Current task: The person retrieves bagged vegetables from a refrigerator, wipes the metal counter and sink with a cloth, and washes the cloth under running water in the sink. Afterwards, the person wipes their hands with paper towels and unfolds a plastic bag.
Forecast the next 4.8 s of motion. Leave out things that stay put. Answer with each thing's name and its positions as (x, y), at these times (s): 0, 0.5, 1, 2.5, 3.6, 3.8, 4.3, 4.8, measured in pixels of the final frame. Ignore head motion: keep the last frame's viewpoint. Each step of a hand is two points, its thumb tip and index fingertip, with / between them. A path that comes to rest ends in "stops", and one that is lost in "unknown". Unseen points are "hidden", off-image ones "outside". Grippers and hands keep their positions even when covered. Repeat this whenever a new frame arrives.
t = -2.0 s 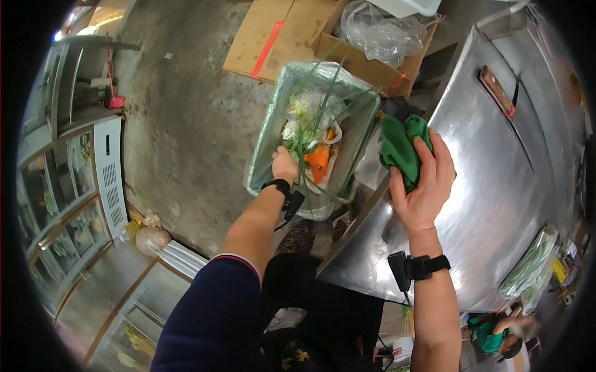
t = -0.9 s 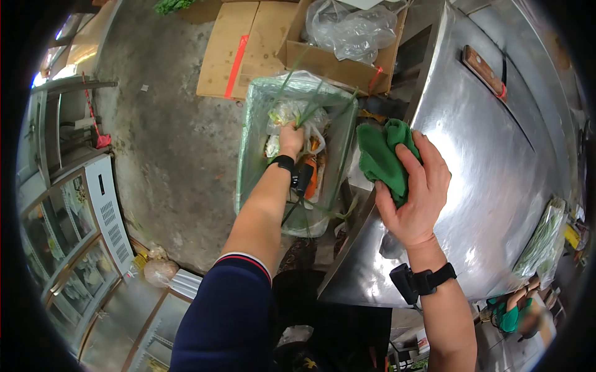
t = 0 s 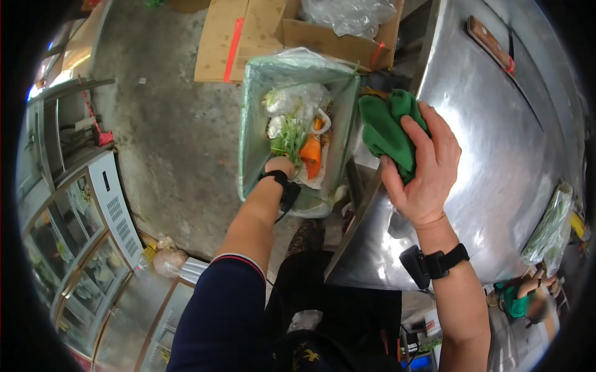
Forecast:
green cloth: (391, 130) (390, 131) (390, 129) (389, 130) (391, 129) (392, 130) (386, 199) (481, 260)
bunch of green vegetable scraps: (289, 139) (281, 101) (294, 127) (279, 102) (279, 102) hidden hidden hidden
clear plastic bag of food waste: (298, 100) (298, 100) (298, 100) (294, 128) stops
left hand: (291, 169)/(285, 168) (285, 113)/(264, 106) (283, 130)/(286, 114) (291, 159)/(296, 153) (283, 162)/(282, 162) (295, 158)/(293, 158) (242, 256)/(242, 247) (266, 309)/(262, 299)
right hand: (394, 157)/(408, 119) (395, 156)/(407, 120) (396, 158)/(409, 119) (398, 160)/(410, 120) (396, 157)/(410, 120) (396, 160)/(409, 122) (384, 224)/(390, 195) (474, 271)/(491, 264)

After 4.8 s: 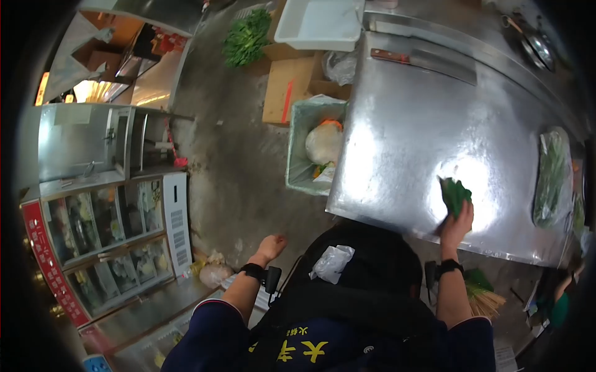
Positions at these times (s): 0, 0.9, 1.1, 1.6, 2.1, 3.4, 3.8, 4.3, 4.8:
green cloth: (454, 196) (413, 365) outside outside outside outside outside outside outside
left hand: (285, 240)/(285, 237) (472, 275)/(474, 266) (502, 326)/(505, 320) (513, 347)/(514, 344) unknown
right hand: (456, 212)/(466, 197) outside/(419, 367) outside outside outside outside outside outside outside

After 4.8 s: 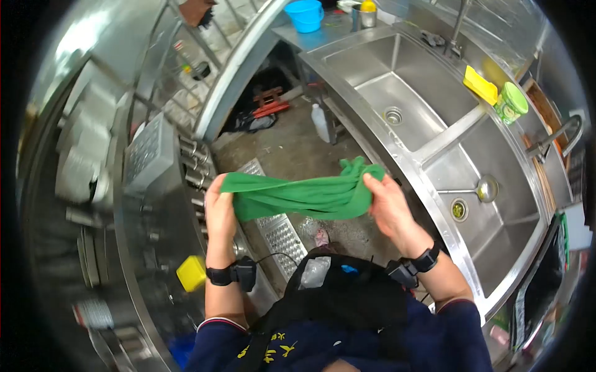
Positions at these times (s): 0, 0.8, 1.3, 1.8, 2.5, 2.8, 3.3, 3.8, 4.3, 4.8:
green cloth: (300, 194) (336, 85) (315, 56) (387, 135) (305, 50) (320, 60) (392, 137) (318, 61) (308, 27) (406, 15)
left hand: (231, 180)/(238, 175) (268, 99)/(272, 100) (285, 66)/(289, 69) (290, 65)/(294, 67) (257, 77)/(261, 78) (272, 74)/(275, 76) (288, 74)/(291, 76) (259, 83)/(261, 86) (290, 25)/(293, 21) (412, 1)/(410, 2)
right hand: (366, 172)/(358, 166) (339, 93)/(345, 76) (317, 69)/(322, 61) (394, 152)/(401, 135) (304, 59)/(309, 49) (327, 78)/(339, 66) (400, 155)/(409, 140) (316, 69)/(324, 62) (313, 18)/(320, 23) outside

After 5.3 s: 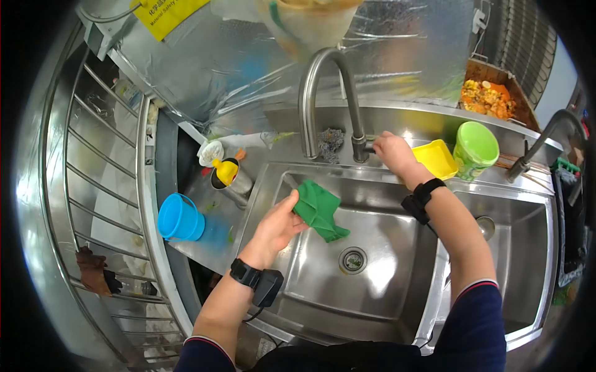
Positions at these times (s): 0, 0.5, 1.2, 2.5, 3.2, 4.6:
green cloth: (319, 209) (294, 227) (313, 233) (330, 239) (298, 242) (331, 241)
left hand: (294, 190)/(310, 193) (268, 202)/(284, 205) (294, 212)/(308, 210) (308, 213)/(308, 218) (297, 217)/(302, 211) (319, 230)/(333, 234)
right hand: (376, 148)/(376, 141) (394, 124)/(394, 123) (330, 213)/(330, 216) (360, 216)/(362, 211) (393, 129)/(394, 125) (346, 217)/(339, 214)

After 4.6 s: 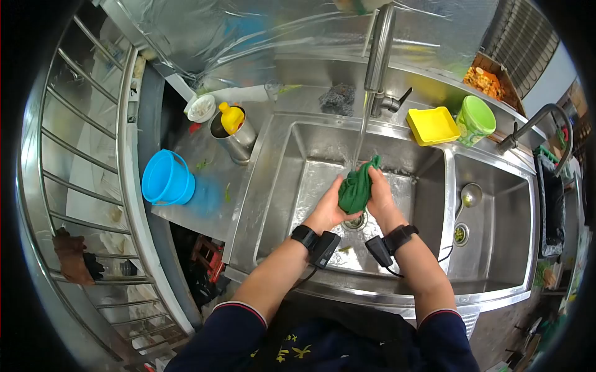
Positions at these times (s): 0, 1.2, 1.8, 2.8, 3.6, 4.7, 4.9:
green cloth: (356, 189) (376, 170) (371, 166) (358, 179) (353, 193) (344, 169) (336, 177)
left hand: (345, 177)/(357, 182) (350, 166)/(355, 161) (342, 169)/(336, 169) (339, 157)/(350, 159) (352, 171)/(350, 176) (331, 122)/(339, 129) (311, 129)/(311, 137)
right hand: (371, 165)/(363, 162) (400, 134)/(393, 125) (405, 116)/(401, 113) (373, 161)/(378, 157) (365, 172)/(356, 173) (357, 184)/(356, 160) (363, 172)/(366, 172)

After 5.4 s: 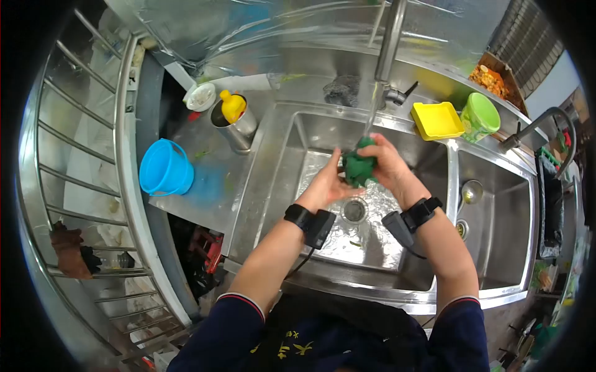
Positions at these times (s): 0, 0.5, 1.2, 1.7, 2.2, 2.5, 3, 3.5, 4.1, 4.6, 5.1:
green cloth: (359, 165) (357, 179) (364, 206) (355, 170) (340, 164) (362, 189) (357, 169) (357, 159) (356, 180) (364, 180) (361, 164)
left hand: (345, 152)/(355, 163) (345, 159)/(364, 171) (380, 185)/(371, 185) (342, 175)/(340, 171) (321, 119)/(338, 125) (341, 148)/(356, 159) (324, 152)/(331, 151) (327, 157)/(335, 165) (349, 157)/(360, 162) (369, 168)/(361, 169) (348, 151)/(342, 147)
right hand: (361, 147)/(364, 135) (365, 161)/(366, 154) (355, 177)/(345, 184) (415, 128)/(409, 121) (349, 175)/(344, 165) (370, 146)/(361, 151) (370, 135)/(374, 133) (370, 141)/(366, 138) (368, 163)/(362, 157) (365, 165)/(354, 166) (395, 148)/(385, 140)

